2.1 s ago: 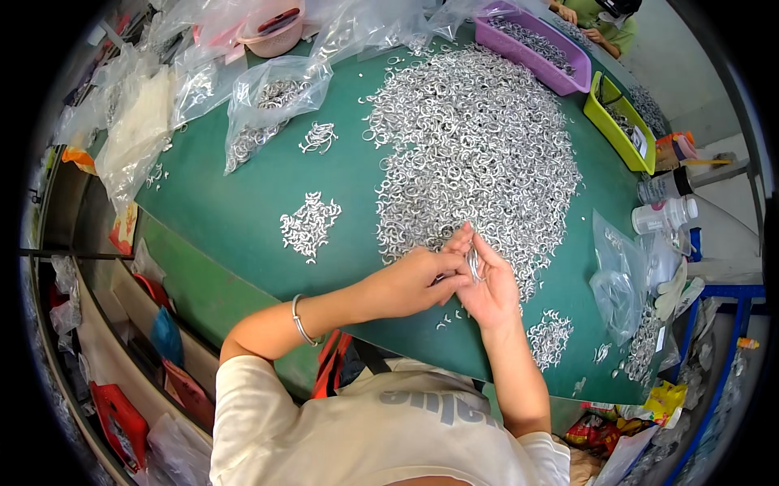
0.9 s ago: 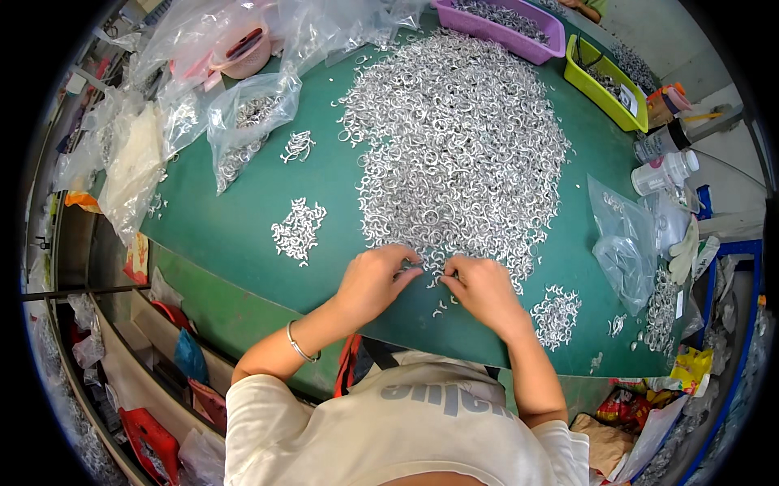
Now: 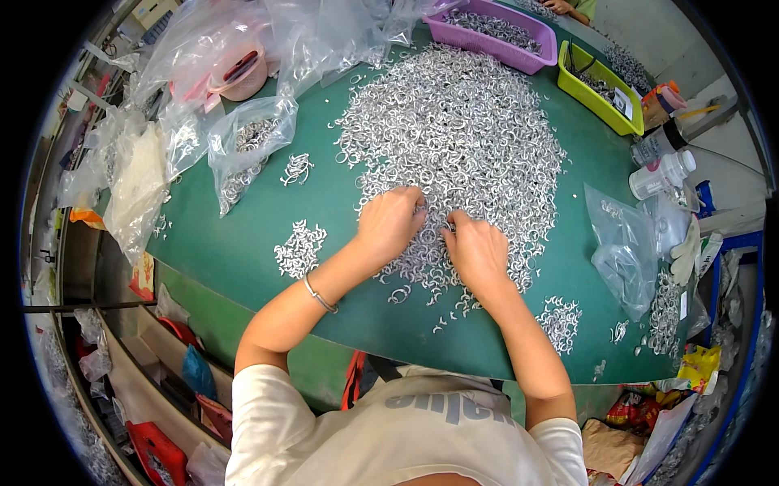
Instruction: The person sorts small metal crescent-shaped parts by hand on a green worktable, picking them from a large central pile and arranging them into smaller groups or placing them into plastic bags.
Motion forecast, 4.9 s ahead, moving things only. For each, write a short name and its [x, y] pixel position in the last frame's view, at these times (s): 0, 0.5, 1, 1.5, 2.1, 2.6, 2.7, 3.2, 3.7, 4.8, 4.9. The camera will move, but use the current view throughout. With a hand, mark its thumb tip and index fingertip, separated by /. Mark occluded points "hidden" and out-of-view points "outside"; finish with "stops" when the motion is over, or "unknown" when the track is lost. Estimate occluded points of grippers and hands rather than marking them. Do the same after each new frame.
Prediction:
small bunch of curved metal parts: [481, 251] [466, 223] [473, 251] [469, 262] [475, 289] [503, 281] [514, 240] [503, 204] [495, 251] [508, 302] [508, 303]
bunch of long curved metal parts: [412, 234] [416, 208] hidden hidden hidden hidden hidden hidden hidden [455, 300] [458, 304]
left hand: [423, 214]/[418, 203] [428, 206]/[421, 204] [444, 229]/[446, 235] [449, 256]/[459, 242] [448, 239]/[451, 240] [430, 182]/[429, 186] [430, 184]/[426, 180] [444, 196]/[443, 188] [462, 230]/[464, 235] [483, 299]/[489, 291] [485, 301]/[492, 294]
right hand: [446, 231]/[454, 222] [451, 222]/[453, 221] [490, 220]/[462, 212] [487, 231]/[456, 220] [484, 246]/[461, 245] [499, 245]/[482, 241] [489, 227]/[485, 227] [488, 197]/[491, 197] [506, 225]/[487, 219] [516, 274]/[502, 267] [517, 275]/[504, 268]

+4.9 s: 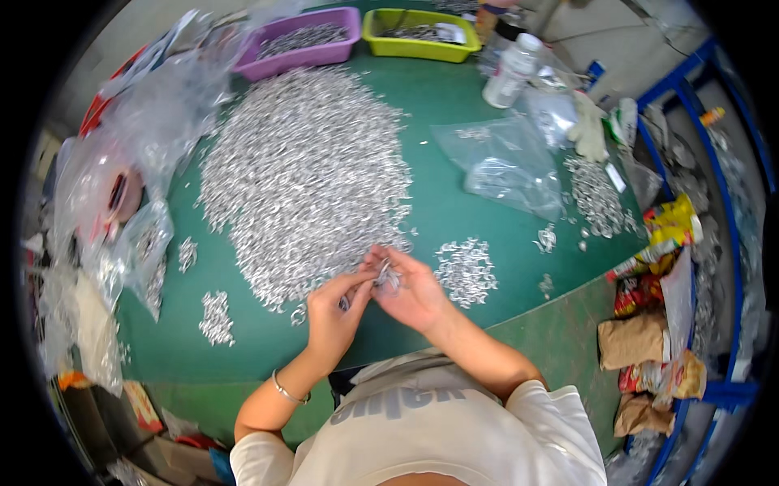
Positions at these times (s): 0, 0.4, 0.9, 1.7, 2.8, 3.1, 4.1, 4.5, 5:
small bunch of curved metal parts: [387, 277] [463, 272] [500, 259] [547, 241] stops
bunch of long curved metal parts: [344, 301] [343, 314] [341, 329] [352, 352] [357, 347] [358, 345] [299, 376] [276, 355] [327, 328]
handful of short metal crescents: [463, 276] [463, 276] [463, 276] [457, 273] [468, 274] [461, 272] [228, 312] [220, 314] [220, 314]
left hand: [369, 286]/[372, 277] [364, 272]/[381, 270] [328, 305]/[339, 289] [347, 324]/[353, 326] [355, 321]/[364, 323] [356, 321]/[365, 322] [282, 354]/[296, 356] [259, 346]/[266, 318] [273, 356]/[267, 313]
right hand: [392, 247]/[374, 248] [466, 245]/[454, 245] [540, 223]/[545, 225] [446, 283]/[447, 268] [461, 273]/[463, 254] [457, 272]/[454, 258] [241, 314]/[225, 309] [294, 303]/[277, 309] [327, 297]/[304, 303]

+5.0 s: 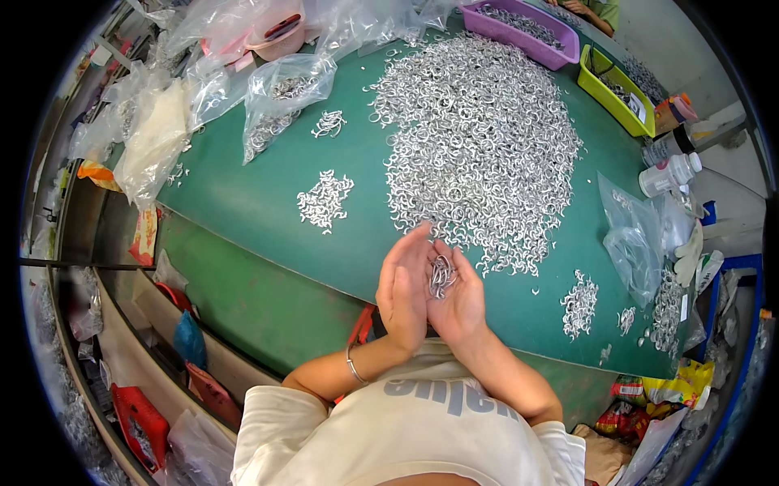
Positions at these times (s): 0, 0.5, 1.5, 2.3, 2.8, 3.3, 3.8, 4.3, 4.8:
bunch of long curved metal parts: [441, 276] [418, 239] [317, 131] [318, 128] [327, 124] stops
left hand: [398, 269]/[411, 226] [401, 213]/[418, 200] [320, 145]/[318, 129] [324, 142]/[323, 127] [306, 126]/[313, 114] [308, 142]/[311, 128] [308, 148]/[307, 140] [311, 147]/[310, 140] [323, 144]/[325, 134]
right hand: [458, 249]/[434, 241] [433, 249]/[434, 208] [493, 246]/[486, 239] [469, 274]/[484, 228] [507, 240]/[507, 229] [488, 260]/[505, 219] [497, 247]/[502, 222] unknown

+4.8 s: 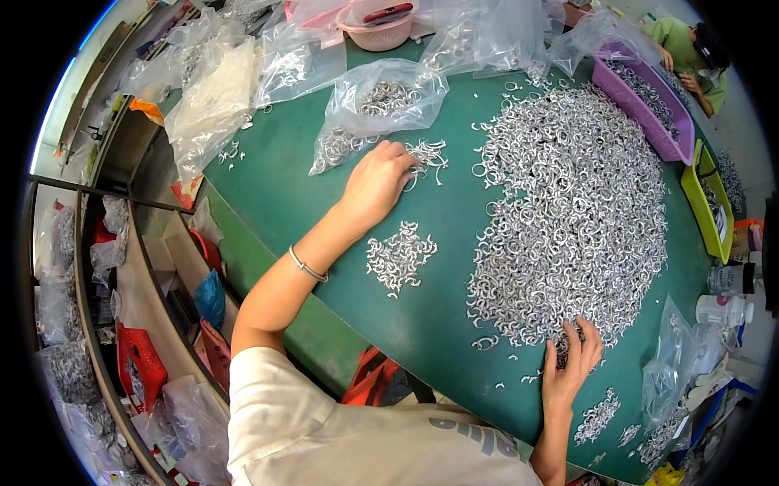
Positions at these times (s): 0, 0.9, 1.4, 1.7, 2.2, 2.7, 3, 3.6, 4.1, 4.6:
single long metal crescent: hidden [413, 149] [428, 187] [423, 209] [414, 167] hidden hidden hidden hidden hidden
bunch of metal rings: hidden hidden hidden hidden hidden hidden hidden hidden [523, 301] [532, 335]
left hand: [409, 176]/[414, 165] [412, 162]/[419, 145] [424, 188]/[445, 172] [425, 202]/[424, 194] [406, 162]/[414, 151] [511, 310]/[537, 283] [519, 309]/[533, 303] [514, 321]/[529, 313] [514, 308]/[521, 302] [534, 333]/[550, 333]
right hand: [553, 345]/[567, 327] [553, 343]/[568, 326] [553, 342]/[567, 324] [552, 342]/[568, 324] [550, 345]/[566, 326] [541, 346]/[580, 317] [530, 373]/[551, 343] [575, 338]/[592, 325] [589, 328]/[598, 317] [587, 325]/[600, 312]

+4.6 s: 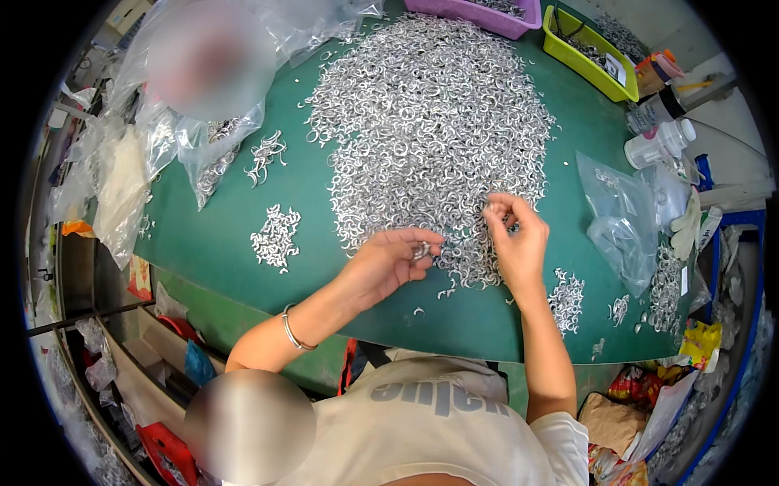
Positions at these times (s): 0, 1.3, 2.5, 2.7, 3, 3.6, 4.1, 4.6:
bunch of metal rings: [421, 250] hidden [416, 190] [407, 190] [404, 185] [389, 187] [398, 187] [401, 195]
left hand: [420, 247]/[443, 240] [403, 163]/[393, 151] [418, 168]/[434, 165] [411, 163]/[427, 157] [404, 157]/[424, 158] [390, 163]/[410, 154] [398, 182]/[413, 160] [402, 197]/[407, 155]
right hand: [484, 217]/[489, 198] [473, 162]/[470, 143] [443, 101]/[445, 80] [442, 106]/[440, 87] [421, 127]/[419, 109] [424, 137]/[418, 117] [423, 164]/[411, 153] [426, 174]/[420, 163]

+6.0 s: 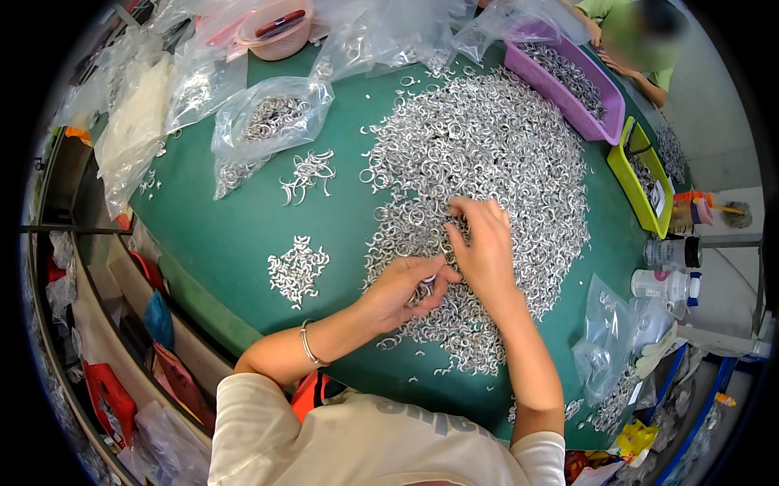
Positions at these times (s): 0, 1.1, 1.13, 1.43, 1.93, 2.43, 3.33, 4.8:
bunch of metal rings: [425, 286] [424, 271] [424, 270] [422, 260] [421, 258] [425, 257] [422, 263] [335, 286]
left hand: [439, 262]/[453, 277] [445, 238]/[445, 256] [444, 237]/[446, 255] [435, 223]/[453, 232] [429, 223]/[441, 239] [434, 230]/[453, 227] [437, 241]/[450, 236] [343, 249]/[352, 246]
right hand: [459, 225]/[457, 210] [467, 189]/[472, 165] [464, 186]/[467, 161] [470, 205]/[469, 183] [474, 160]/[473, 147] [449, 171]/[450, 150] [459, 140]/[456, 115] [462, 344]/[458, 337]

